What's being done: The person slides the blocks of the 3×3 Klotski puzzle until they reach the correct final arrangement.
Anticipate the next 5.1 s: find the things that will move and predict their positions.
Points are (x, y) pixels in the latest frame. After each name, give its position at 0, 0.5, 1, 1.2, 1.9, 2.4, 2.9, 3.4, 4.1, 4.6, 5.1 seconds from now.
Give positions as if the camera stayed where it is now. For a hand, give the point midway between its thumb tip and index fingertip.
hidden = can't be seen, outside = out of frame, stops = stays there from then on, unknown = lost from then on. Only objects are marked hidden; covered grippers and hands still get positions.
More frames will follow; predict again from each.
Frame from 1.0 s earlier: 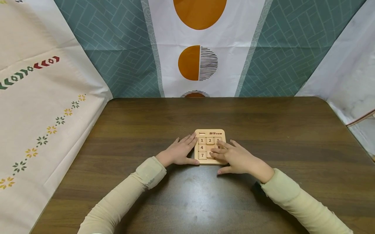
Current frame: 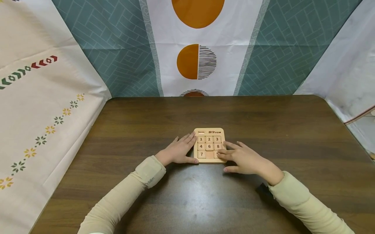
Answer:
wooden number 6 tile: (209, 146) (209, 146) (209, 146) (209, 146) (209, 146) (213, 146) (217, 146) stops
wooden number 5 tile: (218, 154) (210, 154) (210, 153) (210, 153) (210, 153) (210, 153) (210, 153) (210, 153) (210, 149) (210, 146) (210, 145)
right hand: (218, 163) (210, 164) (218, 155) (218, 157) (218, 160) unknown

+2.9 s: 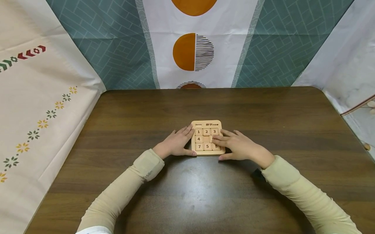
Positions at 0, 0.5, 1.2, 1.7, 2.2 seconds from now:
wooden number 5 tile: (207, 146) (207, 146) (207, 142) (207, 139) (207, 139)

